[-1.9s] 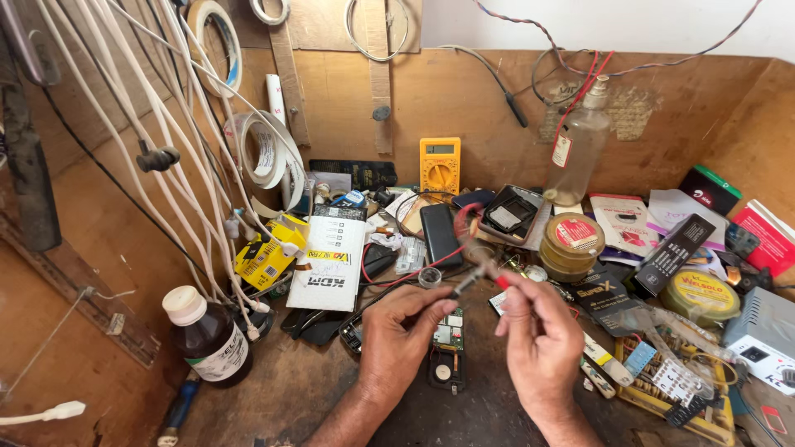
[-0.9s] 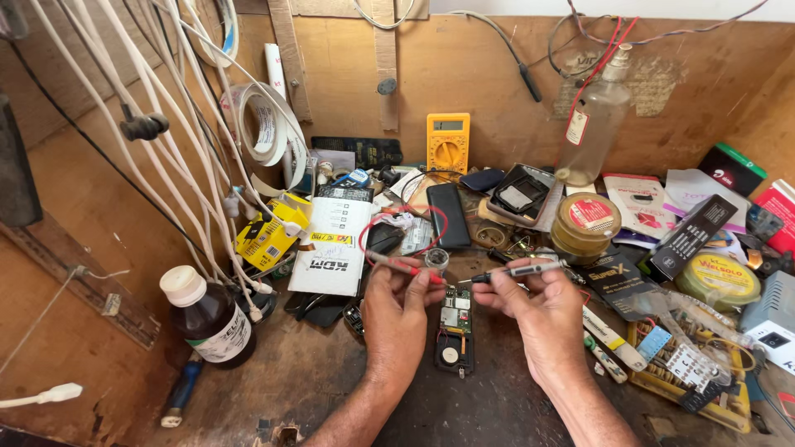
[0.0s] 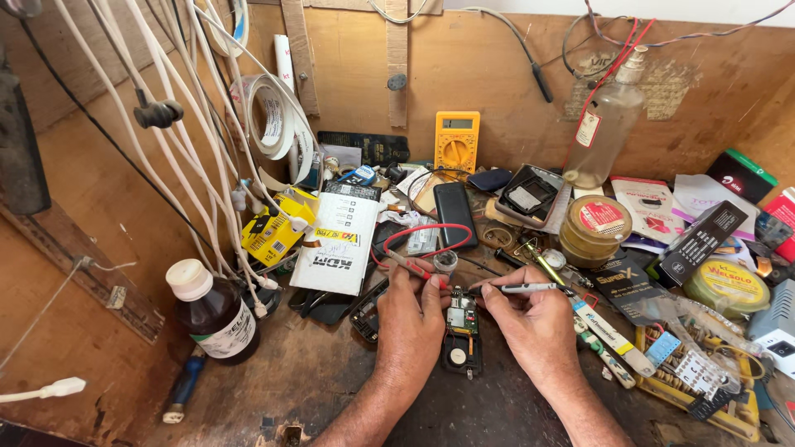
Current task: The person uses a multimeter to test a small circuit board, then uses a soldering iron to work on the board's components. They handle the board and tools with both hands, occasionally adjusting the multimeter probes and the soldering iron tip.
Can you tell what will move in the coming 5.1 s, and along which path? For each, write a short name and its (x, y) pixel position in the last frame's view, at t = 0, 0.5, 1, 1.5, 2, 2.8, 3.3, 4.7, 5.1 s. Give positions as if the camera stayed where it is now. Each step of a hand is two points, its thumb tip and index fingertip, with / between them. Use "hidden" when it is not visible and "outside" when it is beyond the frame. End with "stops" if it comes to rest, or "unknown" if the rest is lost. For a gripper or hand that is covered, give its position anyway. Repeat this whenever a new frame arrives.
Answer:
left hand: (434, 280)/(429, 276) (436, 281)/(429, 275) (434, 277)/(426, 270) (433, 278)/(424, 268) (433, 277)/(426, 272) (434, 276)/(427, 272) (432, 284)/(424, 272) (445, 294)/(433, 282) (445, 291)/(434, 282)

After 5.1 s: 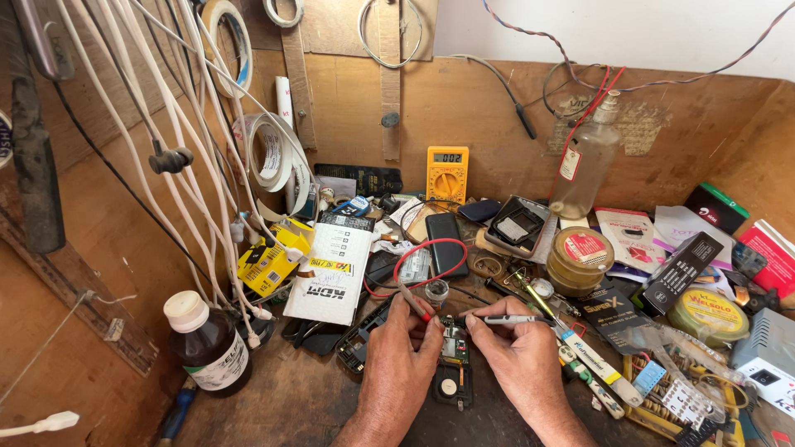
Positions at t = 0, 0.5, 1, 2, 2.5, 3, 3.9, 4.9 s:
black and grey multimeter probe: (502, 319) (502, 320) (502, 319) (514, 317) (517, 318) (511, 323) (498, 335) (499, 336)
left hand: (437, 321)/(427, 312) (438, 322)/(426, 312) (435, 321)/(424, 306) (424, 317)/(417, 303) (425, 313)/(421, 294) (423, 317)/(418, 308) (432, 326)/(425, 319) (432, 327)/(425, 319)
right hand: (472, 324)/(473, 323) (472, 323)/(473, 322) (471, 322)/(474, 323) (482, 313)/(485, 314) (486, 313)/(488, 314) (479, 324)/(480, 316) (466, 335)/(470, 331) (467, 335)/(470, 332)

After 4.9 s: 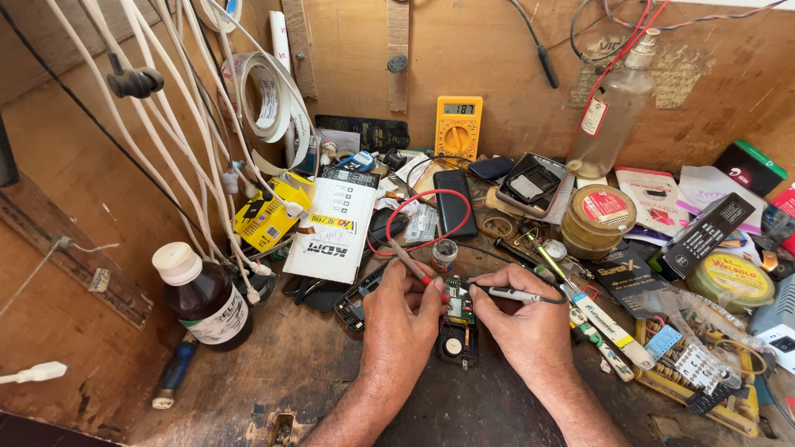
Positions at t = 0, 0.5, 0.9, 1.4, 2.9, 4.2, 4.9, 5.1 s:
red multimeter probe: (416, 269) (416, 270) (459, 236) (456, 178) (415, 209) stops
black and grey multimeter probe: (509, 294) (515, 283) (487, 230) (468, 168) (449, 199) stops
small phone circuit board: (457, 319) (457, 319) (457, 319) (457, 319) (457, 319) (457, 319) (463, 299) (462, 296)
purple-handled soldering iron: hidden hidden hidden hidden outside (587, 289) (558, 311) (558, 317)
left hand: (437, 284)/(430, 276) (437, 282)/(430, 274) (478, 266)/(464, 247) (473, 190)/(453, 179) (770, 427)/(765, 361) (555, 310)/(550, 297) (469, 315)/(445, 300) (469, 314)/(444, 298)
right hand: (474, 294)/(477, 290) (489, 278)/(494, 268) (490, 275)/(488, 254) (501, 260)/(504, 255) outside (624, 275)/(579, 254) (528, 294)/(517, 273) (517, 300)/(512, 286)

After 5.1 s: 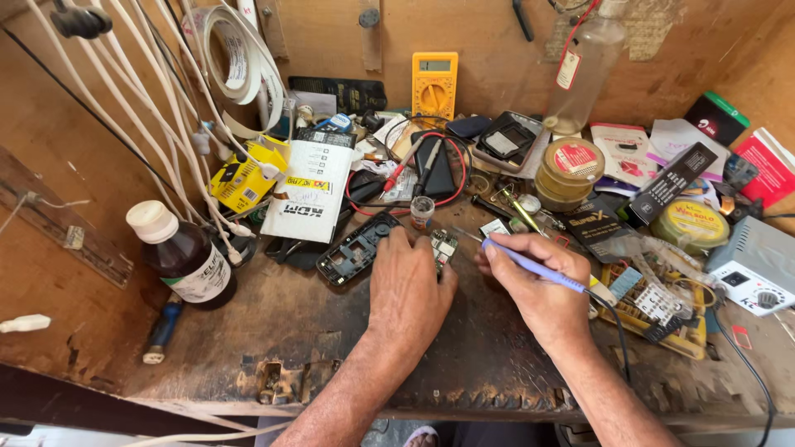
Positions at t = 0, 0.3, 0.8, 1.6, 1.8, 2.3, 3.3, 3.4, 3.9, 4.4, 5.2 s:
purple-handled soldering iron: (532, 266) (524, 272) (513, 275) (510, 276) stops
right hand: (493, 252)/(489, 239) (483, 260)/(484, 250) (472, 264)/(474, 250) stops

